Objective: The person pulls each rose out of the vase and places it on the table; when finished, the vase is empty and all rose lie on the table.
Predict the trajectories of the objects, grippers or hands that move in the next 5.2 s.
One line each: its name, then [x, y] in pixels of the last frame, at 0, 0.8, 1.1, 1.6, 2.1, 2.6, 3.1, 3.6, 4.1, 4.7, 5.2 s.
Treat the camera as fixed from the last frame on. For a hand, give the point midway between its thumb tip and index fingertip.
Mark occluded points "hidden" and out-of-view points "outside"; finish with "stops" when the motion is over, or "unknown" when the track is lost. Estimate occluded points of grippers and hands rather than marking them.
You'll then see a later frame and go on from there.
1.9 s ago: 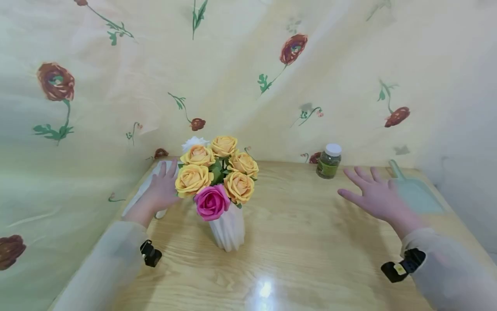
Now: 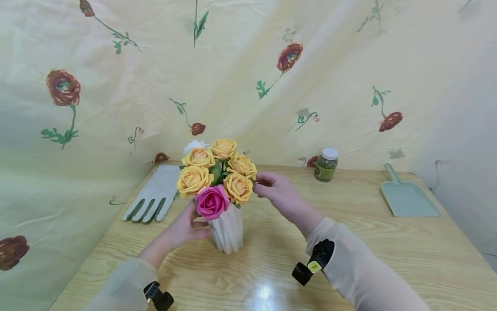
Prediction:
yellow rose: [242, 167] [242, 166] [243, 167] [242, 166] [244, 161] [251, 149] [271, 134] [289, 126] [324, 119] [351, 127] [359, 139]
right hand: [258, 183] [246, 182] [246, 179] [246, 179] [248, 173] [251, 161] [268, 151] [285, 143] [311, 133] [336, 135] [344, 144]

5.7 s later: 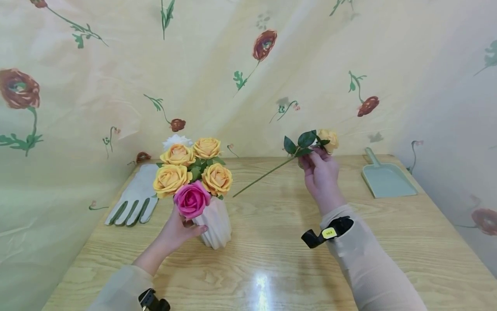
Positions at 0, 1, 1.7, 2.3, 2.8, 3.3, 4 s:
yellow rose: [328, 140] [279, 161] [257, 178] [251, 187] [250, 191] [254, 189] hidden
right hand: [317, 147] [278, 176] [261, 192] [255, 200] [256, 202] [259, 197] [247, 167]

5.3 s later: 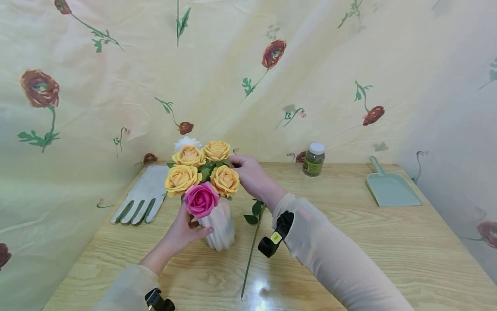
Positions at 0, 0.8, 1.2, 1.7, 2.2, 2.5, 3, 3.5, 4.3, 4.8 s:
yellow rose: [217, 150] [224, 135] [239, 121] [260, 110] [281, 111] [292, 114] [314, 121] [333, 129] [304, 165] [291, 186]
right hand: [230, 169] [229, 154] [243, 142] [259, 129] [276, 126] [286, 125] [307, 130] [325, 138] [304, 179] [295, 199]

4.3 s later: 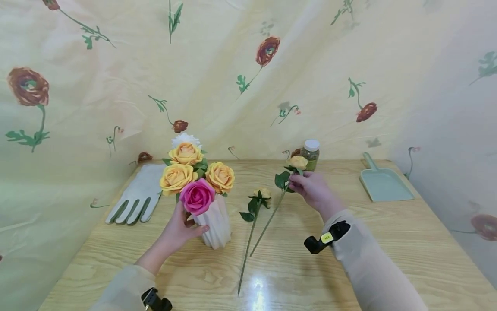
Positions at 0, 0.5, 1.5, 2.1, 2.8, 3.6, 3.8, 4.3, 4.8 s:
yellow rose: [298, 162] [286, 184] [271, 191] [273, 192] stops
yellow rose: [220, 177] [220, 177] [220, 177] [220, 177] [220, 177] [220, 177] [221, 177] [220, 177] [221, 166]
right hand: [298, 177] [290, 197] [276, 203] [279, 206] [268, 192] [236, 187] [234, 189] [230, 188] [231, 178]

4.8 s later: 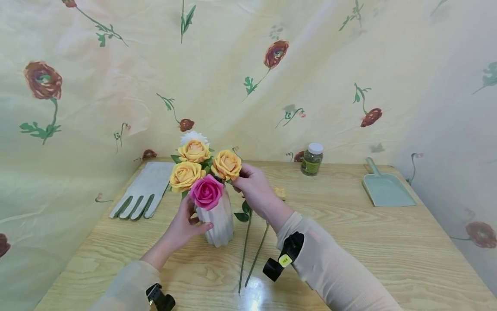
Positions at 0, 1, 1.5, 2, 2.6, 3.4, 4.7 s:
yellow rose: [227, 165] [221, 153] [218, 148] [230, 138] [222, 146] [230, 140] [254, 125]
right hand: [236, 177] [229, 164] [226, 161] [228, 155] [228, 159] [231, 156] [249, 137]

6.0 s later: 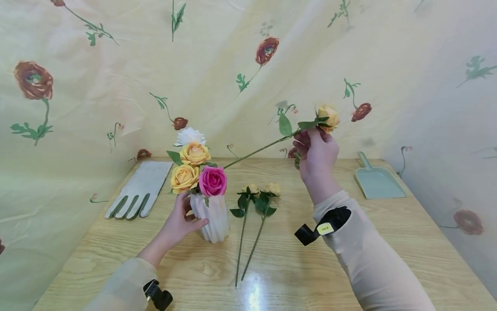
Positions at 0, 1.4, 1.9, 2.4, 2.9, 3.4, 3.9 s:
yellow rose: [328, 118] [314, 156] [307, 168] [300, 180] [296, 187] [286, 191] [282, 189]
right hand: [317, 125] [312, 166] [307, 179] [301, 191] [296, 198] [290, 201] [287, 197]

